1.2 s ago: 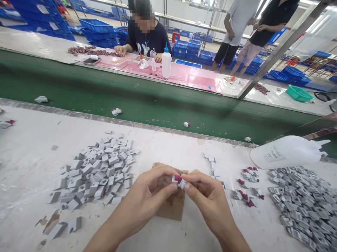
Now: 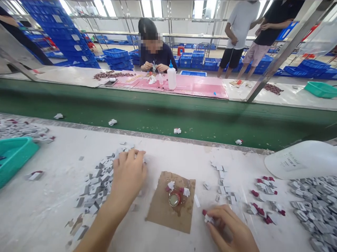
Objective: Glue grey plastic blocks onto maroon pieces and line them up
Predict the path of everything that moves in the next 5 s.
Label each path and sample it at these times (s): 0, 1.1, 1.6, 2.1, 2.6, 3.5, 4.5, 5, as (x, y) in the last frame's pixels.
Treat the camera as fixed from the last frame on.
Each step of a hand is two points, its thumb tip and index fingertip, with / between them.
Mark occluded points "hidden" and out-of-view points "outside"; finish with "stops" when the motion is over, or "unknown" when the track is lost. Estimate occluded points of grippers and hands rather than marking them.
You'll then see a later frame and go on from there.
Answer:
grey plastic block: hidden (150, 190) (166, 190) (174, 191) (186, 132) (136, 130) stops
maroon and grey piece: (207, 217) (168, 208) (177, 191) (177, 194) (189, 132) (139, 129) stops
maroon and grey piece: (239, 142) (239, 142) (239, 142) (239, 142) (197, 134) (207, 219) (168, 208) (170, 209)
left hand: (140, 162)/(146, 155) (166, 183)/(166, 181) (184, 184)/(186, 181) (187, 190)/(189, 189) (191, 131)/(188, 129) (150, 160)/(150, 161) (166, 190)/(163, 191) (165, 195)/(165, 189)
right hand: (207, 220)/(206, 220) (183, 207)/(172, 205) (192, 188)/(189, 183) (191, 193)/(188, 191) (193, 131)/(194, 129) (211, 219)/(207, 215) (183, 207)/(173, 207) (183, 205)/(178, 204)

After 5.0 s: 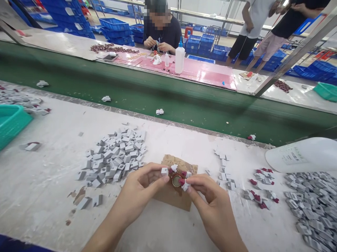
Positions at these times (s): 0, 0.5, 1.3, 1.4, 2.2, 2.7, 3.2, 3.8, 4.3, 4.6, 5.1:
grey plastic block: (165, 172) hidden (232, 174) hidden (203, 118) (111, 94) stops
maroon and grey piece: (184, 184) (207, 176) hidden hidden (207, 119) (115, 93) stops
grey plastic block: hidden hidden hidden hidden hidden hidden hidden hidden (160, 162) (161, 161) (188, 160)
maroon and grey piece: (252, 137) (252, 137) (252, 137) (252, 137) (218, 128) (216, 183) (209, 193) (189, 185) (183, 184) (183, 184) (202, 167)
left hand: (170, 175)/(169, 170) (192, 176)/(194, 171) (200, 184)/(205, 186) (200, 182)/(209, 181) (199, 120)/(195, 119) (166, 138)/(168, 133) (141, 150)/(142, 152) (145, 151)/(147, 152) (156, 160)/(158, 162) (159, 162)/(161, 162) (181, 160)/(182, 160)
right hand: (188, 185)/(183, 184) (197, 178)/(192, 171) (206, 187)/(200, 177) (209, 187)/(204, 177) (213, 125)/(213, 121) (213, 188)/(205, 182) (209, 195)/(205, 194) (190, 185)/(186, 182) (186, 185)/(178, 184) (187, 186)/(179, 185) (202, 168)/(197, 165)

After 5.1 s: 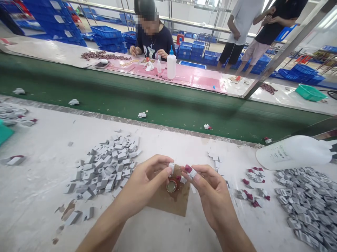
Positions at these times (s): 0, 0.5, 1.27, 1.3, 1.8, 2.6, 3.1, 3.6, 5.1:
grey plastic block: (172, 167) (180, 168) (173, 144) (170, 136) (178, 119) (162, 119) stops
maroon and grey piece: (190, 172) (189, 171) (177, 146) (173, 138) (181, 121) (166, 119) stops
grey plastic block: hidden hidden hidden hidden hidden (149, 154) (155, 180) (154, 180) (175, 151)
maroon and grey piece: (207, 127) (207, 127) (207, 127) (207, 127) (206, 142) (205, 194) (184, 189) (174, 190) (180, 153)
left hand: (173, 165)/(175, 165) (181, 169)/(182, 169) (172, 144)/(175, 142) (169, 138)/(172, 136) (182, 120)/(179, 118) (147, 156)/(151, 155) (157, 178)/(157, 177) (158, 182)/(160, 175) (177, 153)/(178, 153)
right hand: (194, 172)/(190, 169) (191, 173)/(187, 170) (186, 147)/(181, 143) (187, 141)/(181, 136) (198, 139)/(196, 137) (204, 195)/(200, 185) (187, 191)/(182, 184) (182, 191)/(173, 187) (184, 155)/(177, 147)

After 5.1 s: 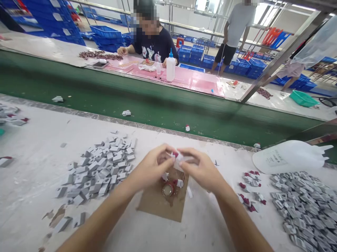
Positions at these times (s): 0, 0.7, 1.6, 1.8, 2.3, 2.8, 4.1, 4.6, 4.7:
grey plastic block: (173, 155) (114, 114) stops
maroon and grey piece: (178, 157) (119, 114) stops
grey plastic block: hidden hidden (156, 173) (159, 182) (162, 179) (179, 180) (146, 119) stops
maroon and grey piece: (187, 128) (200, 171) (197, 202) (180, 200) (178, 193) (189, 183) (183, 124) stops
maroon and grey piece: (257, 146) (257, 146) (257, 146) (257, 146) (257, 146) (257, 146) (201, 179) (200, 201) (199, 200)
left hand: (175, 157)/(176, 157) (178, 131)/(175, 127) (160, 175)/(154, 174) (164, 183)/(160, 179) (165, 178)/(164, 174) (184, 179)/(183, 178) (183, 132)/(181, 127) (135, 162)/(141, 162) (139, 160)/(143, 163)
right hand: (181, 159)/(175, 151) (196, 172)/(195, 175) (199, 205)/(191, 203) (183, 202)/(174, 198) (181, 193)/(174, 190) (190, 181)/(185, 176) (198, 181)/(196, 179) (202, 202)/(203, 203) (201, 200)/(201, 200)

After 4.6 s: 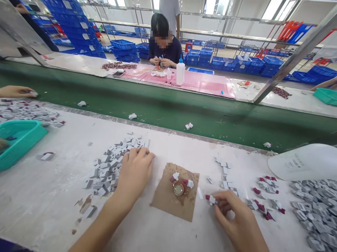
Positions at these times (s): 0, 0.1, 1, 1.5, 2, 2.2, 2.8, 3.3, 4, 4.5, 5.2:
grey plastic block: hidden hidden (166, 178) (182, 178) (183, 180) (186, 182) (208, 133) (115, 119) stops
maroon and grey piece: (211, 200) (210, 200) (184, 193) (193, 182) (191, 182) (192, 183) (213, 133) (118, 118) stops
grey plastic block: hidden hidden hidden hidden hidden hidden hidden hidden (152, 165) (167, 178) (168, 179)
maroon and grey piece: (267, 145) (267, 145) (267, 145) (267, 145) (267, 145) (267, 145) (225, 132) (224, 155) (207, 205) (209, 206) (181, 193)
left hand: (149, 159)/(154, 160) (152, 158)/(155, 161) (169, 180)/(169, 174) (186, 180)/(189, 176) (188, 183)/(190, 178) (191, 185)/(194, 182) (206, 135)/(205, 135) (199, 135)/(196, 130) (152, 166)/(152, 167) (171, 179)/(168, 176) (173, 181)/(171, 179)
right hand: (213, 201)/(214, 203) (211, 200)/(212, 200) (188, 195)/(179, 194) (196, 183)/(192, 177) (192, 184)/(189, 178) (194, 185)/(190, 180) (221, 132)/(220, 128) (220, 156)/(223, 154) (206, 209)/(205, 205) (213, 210)/(207, 209) (188, 194)/(178, 193)

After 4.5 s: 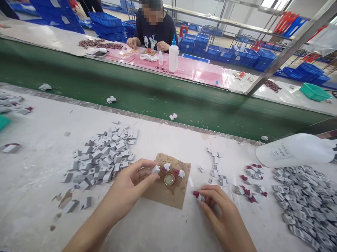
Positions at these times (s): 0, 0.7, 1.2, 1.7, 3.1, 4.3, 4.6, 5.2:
grey plastic block: (156, 169) (157, 171) (169, 169) (175, 169) (151, 114) stops
maroon and grey piece: (199, 196) (170, 185) (180, 171) (180, 172) (156, 113) stops
grey plastic block: hidden hidden hidden hidden hidden (155, 179) (154, 175) (172, 171)
maroon and grey piece: (264, 138) (264, 138) (264, 138) (264, 138) (213, 176) (169, 186) (167, 185) (179, 175)
left hand: (161, 171)/(158, 168) (162, 173)/(160, 171) (177, 168)/(181, 167) (180, 170)/(182, 168) (148, 154)/(154, 153) (160, 180)/(153, 181) (157, 176)/(157, 173) (178, 174)/(180, 168)
right hand: (203, 199)/(197, 198) (179, 185)/(168, 184) (187, 172)/(183, 167) (185, 174)/(180, 167) (213, 179)/(209, 175) (179, 185)/(169, 185) (179, 184)/(170, 185) (186, 173)/(181, 169)

